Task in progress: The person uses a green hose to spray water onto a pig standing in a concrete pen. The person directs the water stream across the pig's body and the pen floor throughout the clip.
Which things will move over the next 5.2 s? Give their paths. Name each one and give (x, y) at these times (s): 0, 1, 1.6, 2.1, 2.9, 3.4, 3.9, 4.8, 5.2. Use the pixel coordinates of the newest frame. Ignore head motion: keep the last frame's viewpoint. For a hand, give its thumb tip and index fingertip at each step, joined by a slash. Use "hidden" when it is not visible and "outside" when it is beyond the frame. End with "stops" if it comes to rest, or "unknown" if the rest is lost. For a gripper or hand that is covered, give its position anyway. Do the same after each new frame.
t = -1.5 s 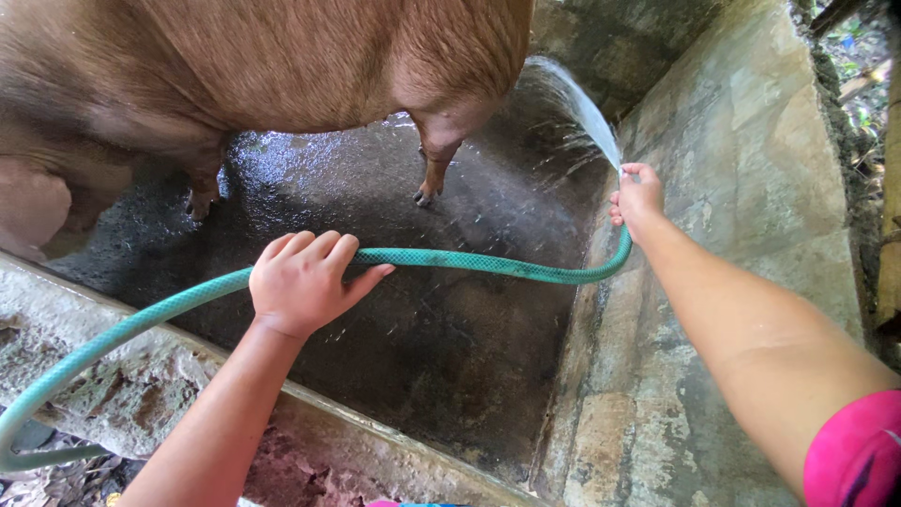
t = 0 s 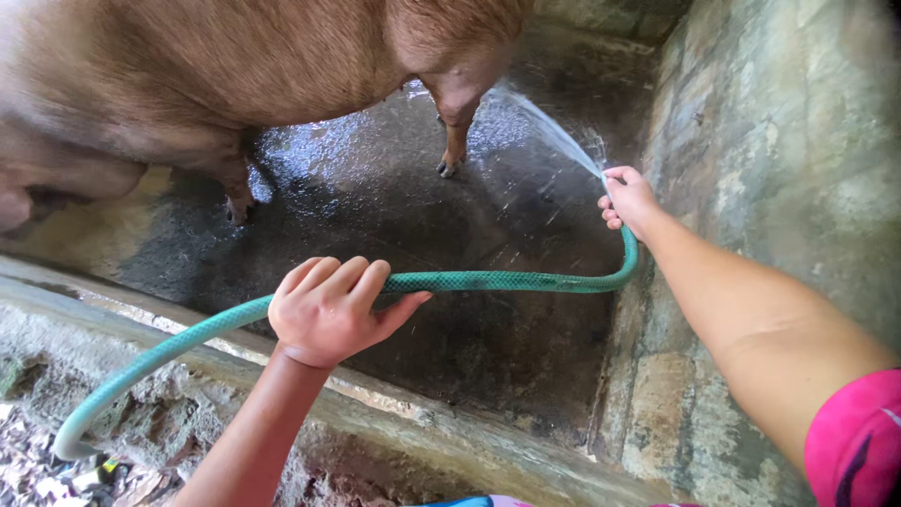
green garden hose: (422, 282) (424, 284) (434, 288) (419, 297) (473, 360) (475, 359) (453, 349) (385, 342) (390, 338)
left hand: (422, 285)/(381, 275) (421, 289)/(380, 284) (417, 298)/(377, 298) (400, 316)/(354, 316) (440, 413)/(380, 393) (443, 431)/(381, 402) (395, 363)/(373, 378) (522, 431)/(489, 398) (530, 433)/(498, 399)
right hand: (607, 180)/(605, 175) (621, 171)/(619, 165) (661, 144)/(659, 136) (686, 167)/(686, 159) (787, 345)/(791, 336) (735, 382)/(732, 377) (729, 352)/(729, 341) (652, 349)/(648, 356) (670, 331)/(673, 319)

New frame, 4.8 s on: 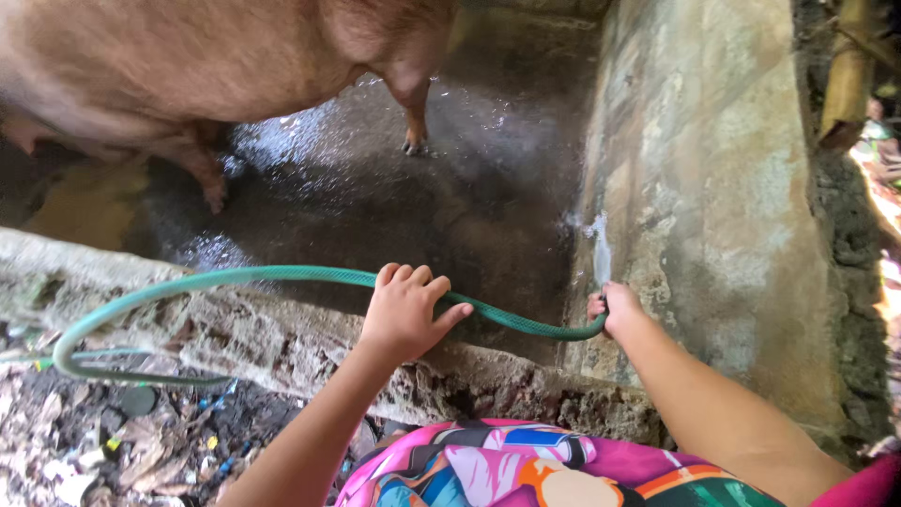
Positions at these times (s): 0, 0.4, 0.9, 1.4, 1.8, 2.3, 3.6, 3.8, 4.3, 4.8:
green garden hose: (359, 277) (361, 269) (358, 277) (354, 284) (348, 288) (344, 294) (333, 287) stops
left hand: (468, 309)/(442, 291) (472, 305)/(447, 286) (470, 308)/(446, 293) (472, 310)/(445, 298) (463, 301)/(448, 293) (459, 304)/(436, 299) (464, 322)/(428, 291) (459, 314)/(423, 296) (464, 319)/(422, 299) (467, 321)/(419, 302)
right hand: (600, 278)/(598, 284) (612, 258)/(614, 247) (608, 252)/(610, 242) (601, 250)/(601, 238) (594, 224)/(591, 217) (592, 202)/(590, 193) (602, 199)/(601, 189) (597, 192)/(595, 183) (590, 188)/(584, 179) (590, 196)/(585, 186)

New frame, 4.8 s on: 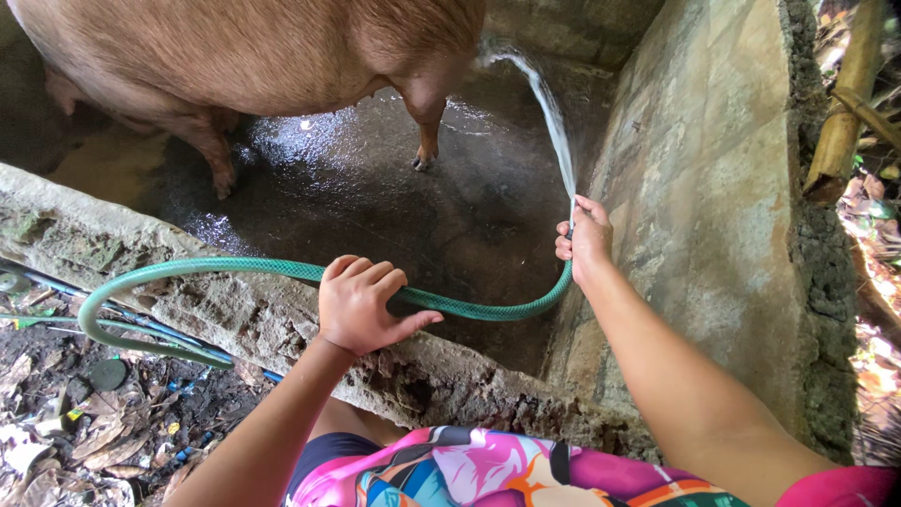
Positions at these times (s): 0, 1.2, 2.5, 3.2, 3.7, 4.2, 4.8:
left hand: (441, 313)/(395, 291) (435, 311)/(391, 293) (418, 296)/(393, 275) (412, 293)/(391, 267) stops
right hand: (579, 207)/(575, 197) (583, 197)/(579, 187) (570, 173)/(566, 166) stops

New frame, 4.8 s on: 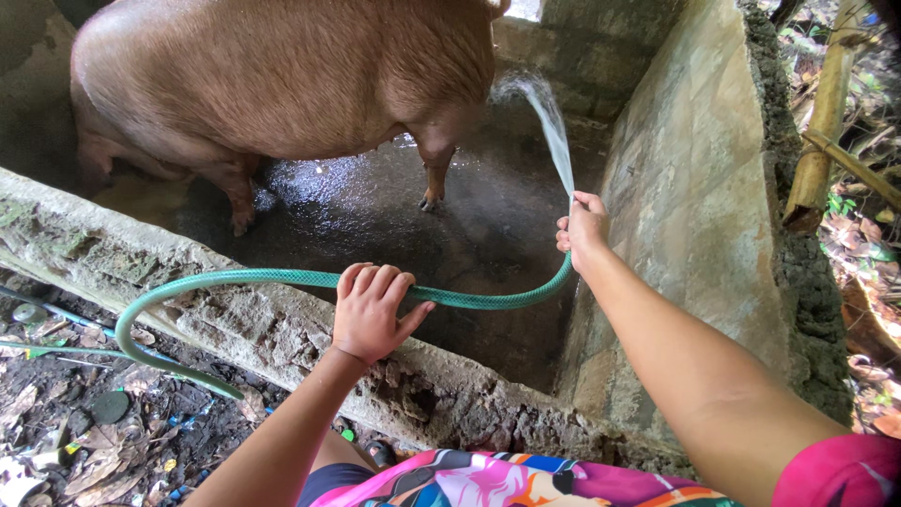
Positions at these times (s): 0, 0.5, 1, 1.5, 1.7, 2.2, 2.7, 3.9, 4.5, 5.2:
green garden hose: (325, 279) (325, 279) (327, 280) (328, 278) (331, 281) (335, 281) (337, 287) (340, 294) (344, 294) (337, 293)
left hand: (430, 301)/(410, 280) (430, 301)/(409, 280) (432, 302)/(410, 280) (433, 304)/(412, 281) (434, 304)/(414, 281) (437, 305)/(416, 282) (443, 307)/(421, 284) (438, 298)/(419, 277) (433, 295)/(423, 272) (437, 293)/(429, 272)
right hand: (576, 201)/(572, 194) (575, 202)/(569, 195) (572, 201)/(568, 194) (568, 213)/(565, 204) (575, 207)/(572, 199) (579, 220)/(578, 211) (572, 207)/(570, 198) (571, 202)/(567, 195) (567, 205)/(565, 199) (557, 205)/(553, 200)

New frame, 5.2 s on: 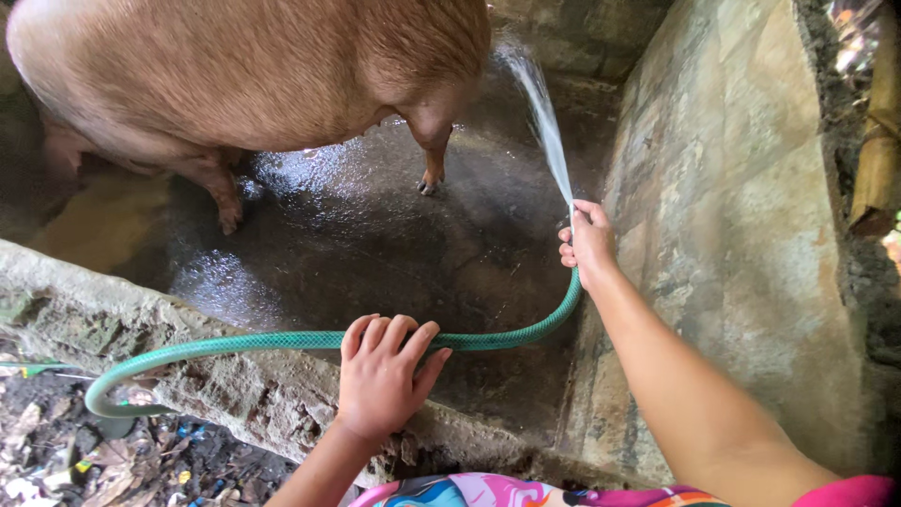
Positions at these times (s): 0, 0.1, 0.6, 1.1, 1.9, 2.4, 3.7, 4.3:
right hand: (576, 211)/(572, 204) (575, 211)/(571, 204) (578, 210)/(572, 203) (578, 210)/(573, 202) (581, 210)/(576, 203) (581, 212)/(576, 204) (587, 220)/(583, 212) (588, 225)/(585, 215)

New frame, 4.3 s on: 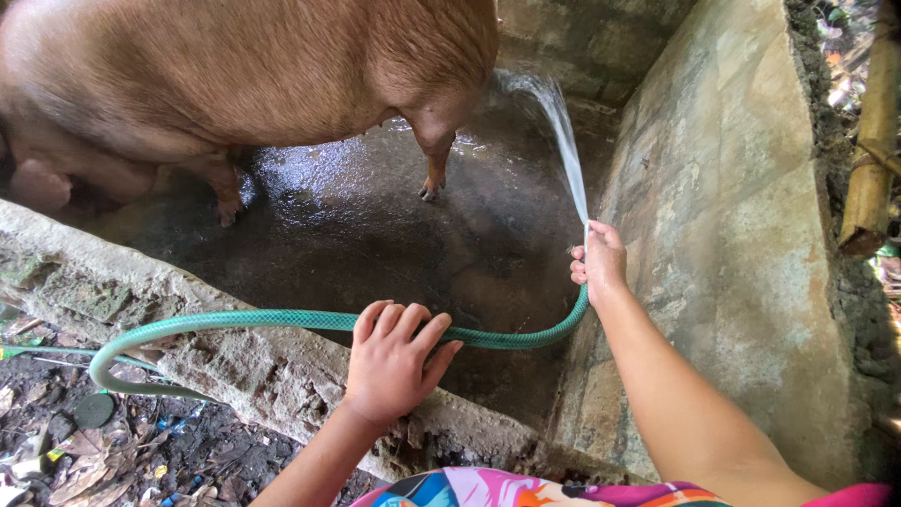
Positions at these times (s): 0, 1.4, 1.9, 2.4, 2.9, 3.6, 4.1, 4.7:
left hand: (456, 343)/(445, 319) (460, 349)/(443, 326) (461, 347)/(442, 324) (457, 344)/(446, 317) (454, 337)/(447, 313) (448, 334)/(455, 302) stops
right hand: (590, 233)/(587, 223) (593, 243)/(591, 235) (585, 234)/(580, 226) (584, 223)/(578, 217) (581, 217)/(578, 209) (585, 211)/(582, 204) (587, 216)/(584, 208) (591, 219)/(588, 211)

